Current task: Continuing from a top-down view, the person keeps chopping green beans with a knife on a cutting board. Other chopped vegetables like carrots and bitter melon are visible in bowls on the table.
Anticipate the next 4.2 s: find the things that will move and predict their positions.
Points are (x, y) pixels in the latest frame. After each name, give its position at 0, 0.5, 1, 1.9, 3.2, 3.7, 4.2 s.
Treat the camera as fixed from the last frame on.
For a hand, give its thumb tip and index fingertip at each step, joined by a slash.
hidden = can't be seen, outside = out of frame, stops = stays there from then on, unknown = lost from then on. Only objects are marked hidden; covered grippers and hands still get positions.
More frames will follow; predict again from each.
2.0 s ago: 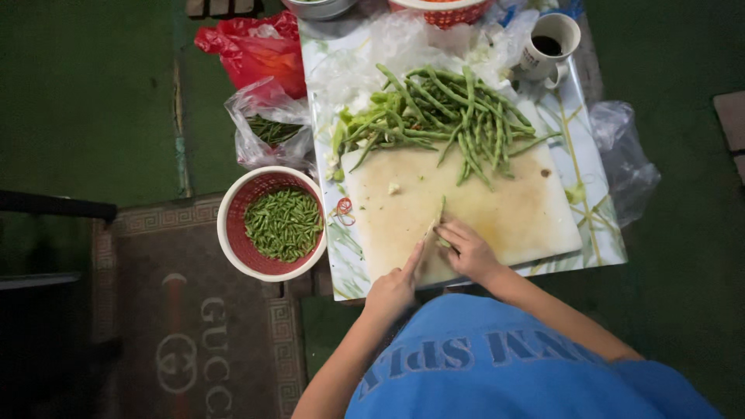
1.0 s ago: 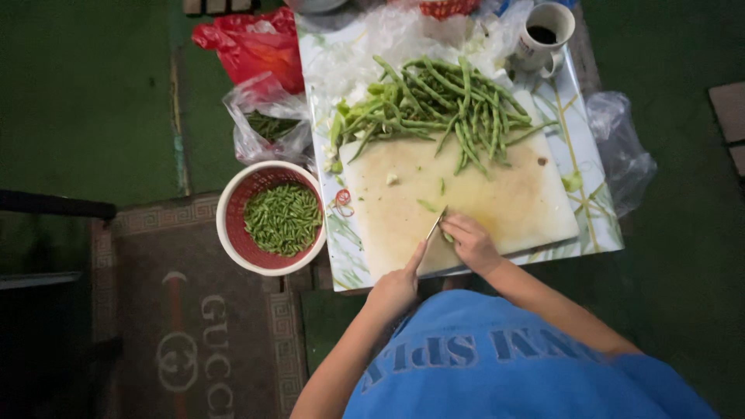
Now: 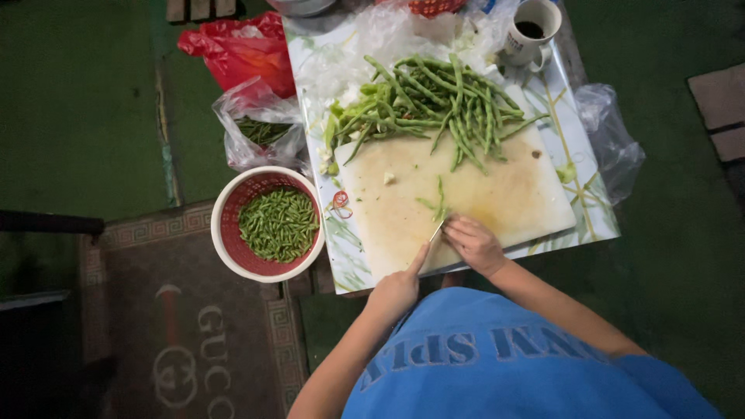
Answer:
kitchen knife with yellow handle: (427, 247) (394, 245) (409, 242) (442, 229) (442, 239) (421, 262) (357, 247)
green bean: (460, 154) (458, 155) (453, 218) (452, 239) (454, 232) hidden hidden
handful of chopped green beans: hidden (438, 203) (438, 203) (438, 203) (438, 203) (426, 204) (343, 189)
left hand: (415, 279)/(428, 244) (394, 263)/(394, 231) (408, 262)/(410, 231) (437, 255)/(445, 225) (440, 254)/(444, 225) (432, 252)/(422, 224) (363, 249)/(349, 222)
right hand: (441, 234)/(438, 226) (459, 148)/(463, 131) (453, 235)/(449, 226) (445, 247)/(446, 227) (456, 233)/(451, 228) (423, 196)/(426, 180) (338, 188)/(331, 178)

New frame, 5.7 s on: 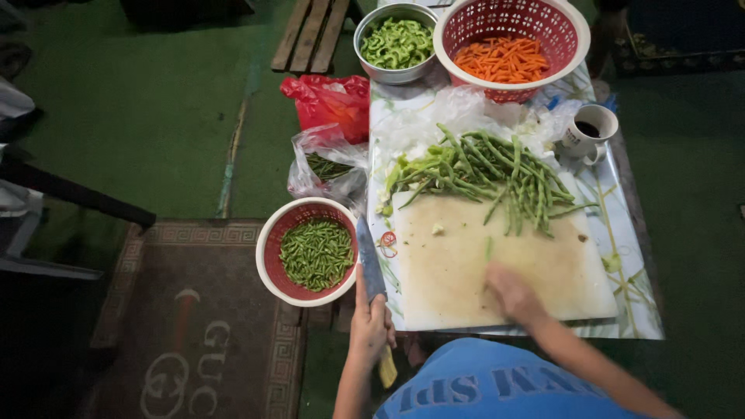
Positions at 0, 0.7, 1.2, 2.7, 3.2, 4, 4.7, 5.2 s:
kitchen knife with yellow handle: (374, 285) (404, 281) (400, 285) (468, 288) (471, 285) (471, 290) (454, 287) (451, 287)
green bean: (488, 258) (483, 274) (482, 275) (481, 291) (479, 286) (482, 281) hidden hidden
handful of chopped green beans: hidden hidden hidden hidden hidden (478, 254) (467, 252) (462, 246)
left hand: (380, 298)/(357, 265) (406, 297)/(391, 257) (401, 300)/(387, 261) (452, 320)/(465, 290) (460, 315)/(470, 284) (457, 318)/(468, 292) (450, 307)/(455, 282) (451, 301)/(455, 271)
right hand: (492, 289)/(485, 273) (469, 311)/(478, 275) (468, 310)/(476, 275) (466, 310)/(479, 273) (470, 300)/(480, 277) (476, 291)/(481, 278) (482, 277)/(481, 270) (487, 284)/(485, 276)

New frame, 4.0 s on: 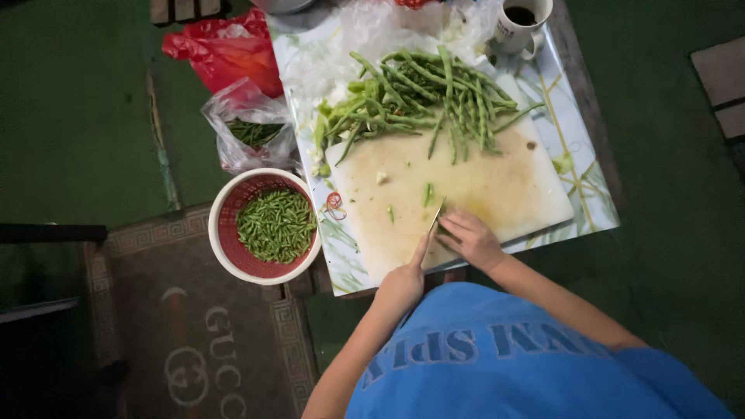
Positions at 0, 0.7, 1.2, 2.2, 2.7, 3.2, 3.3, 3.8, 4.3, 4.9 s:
kitchen knife with yellow handle: (428, 234) (411, 236) (406, 238) (381, 268) (391, 265) (393, 256) (364, 262) (230, 305) (278, 244) (360, 233)
green bean: hidden hidden hidden hidden hidden hidden hidden hidden (399, 122) (446, 231)
handful of chopped green beans: (428, 194) (416, 197) (408, 194) (409, 194) (420, 211) (392, 221) (358, 223) hidden hidden hidden
left hand: (420, 267)/(426, 236) (410, 259)/(411, 230) (408, 254)/(407, 221) (383, 276)/(366, 252) (397, 276)/(386, 249) (397, 273)/(389, 245) (368, 275)/(354, 244) (242, 316)/(208, 302) (287, 260)/(264, 234) (363, 256)/(351, 224)
right hand: (435, 233)/(437, 219) (440, 215)/(437, 208) (445, 222)/(441, 214) (406, 209)/(393, 173) (409, 226)/(415, 192) (396, 230)/(391, 209) (366, 228)/(356, 210) (324, 150)/(310, 150) (403, 131)/(390, 120) (445, 240)/(441, 228)

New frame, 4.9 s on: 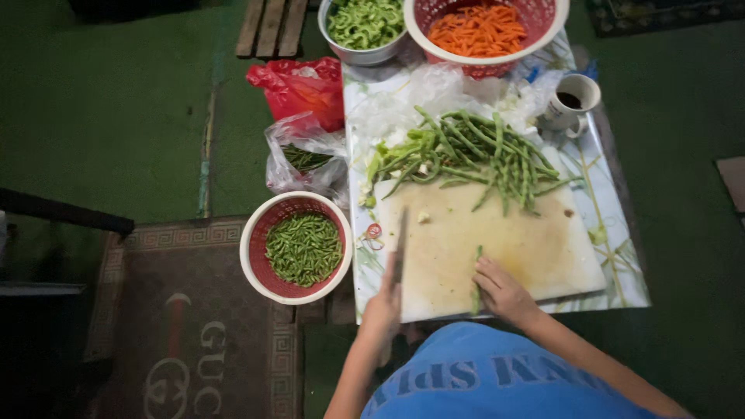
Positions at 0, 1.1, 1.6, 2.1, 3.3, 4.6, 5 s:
kitchen knife with yellow handle: (398, 265) (443, 277) (447, 277) (465, 271) (467, 278) (403, 281) (371, 297)
handful of chopped green beans: hidden hidden hidden hidden (471, 252) (456, 258) (480, 278)
left hand: (398, 287)/(391, 256) (440, 298)/(442, 267) (446, 298)/(447, 268) (456, 303)/(466, 267) (451, 313)/(464, 277) (405, 296)/(393, 267) (376, 312)/(361, 286)
right hand: (476, 288)/(473, 276) (460, 317)/(473, 268) (460, 319)/(470, 271) (459, 316)/(468, 269) (467, 290)/(473, 269) (444, 276)/(438, 252) (461, 293)/(463, 271)

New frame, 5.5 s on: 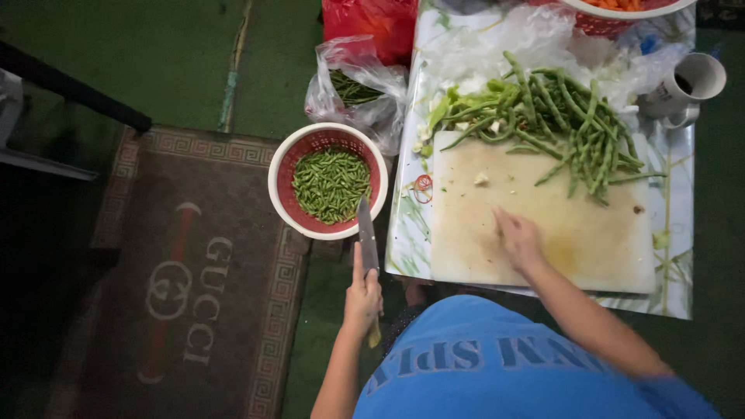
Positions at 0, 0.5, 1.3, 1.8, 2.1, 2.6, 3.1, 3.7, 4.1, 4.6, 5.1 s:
kitchen knife with yellow handle: (369, 258) (365, 252) (503, 255) (518, 246) (520, 248) (523, 248) (502, 251) (503, 250) (527, 242) (522, 249) (519, 248)
green bean: hidden hidden (585, 185) (585, 185) (585, 185) (585, 185) (576, 174) (531, 256) (527, 263) (531, 264) (526, 260)
left hand: (372, 273)/(357, 246) (369, 269)/(352, 240) (483, 282)/(501, 255) (497, 270)/(515, 244) (500, 277)/(520, 247) (509, 268)/(522, 242) (496, 269)/(506, 239) (486, 278)/(503, 248) (505, 264)/(530, 239) (503, 276)/(525, 246) (502, 273)/(521, 245)
right hand: (498, 209)/(497, 227) (509, 143)/(502, 140) (511, 267)/(522, 243) (520, 261)/(526, 246) (519, 259)/(525, 247) (516, 253)/(517, 245) (571, 185)/(572, 175) (514, 263)/(520, 245) (493, 287)/(520, 249) (501, 281)/(520, 248) (505, 269)/(516, 252)

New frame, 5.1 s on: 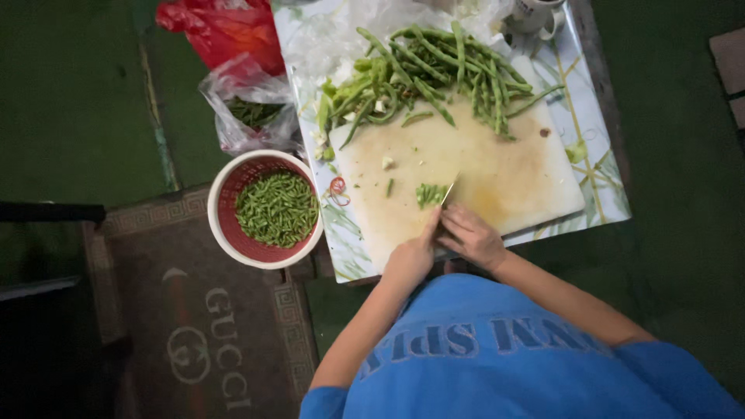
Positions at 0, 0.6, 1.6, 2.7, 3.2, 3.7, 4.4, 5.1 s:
kitchen knife with yellow handle: (438, 214) (431, 217) (341, 254) (296, 283) (372, 235) (425, 230) (432, 229) (438, 213)
green bean: hidden hidden hidden hidden (451, 134) (442, 216) (445, 222) (444, 209)
handful of chopped green beans: (430, 194) (430, 194) (458, 213) hidden hidden hidden hidden hidden
left hand: (429, 244)/(439, 210) (421, 250)/(431, 211) (346, 271)/(326, 247) (307, 300)/(280, 280) (381, 261)/(372, 225) (418, 258)/(425, 229) (421, 260)/(431, 229) (431, 239)/(441, 212)
right hand: (433, 239)/(438, 218) (441, 223)/(440, 216) (443, 225)/(444, 215) (334, 121)/(324, 114) (452, 133)/(454, 135) (432, 243)/(435, 218) (432, 243)/(438, 213) (442, 231)/(441, 218)

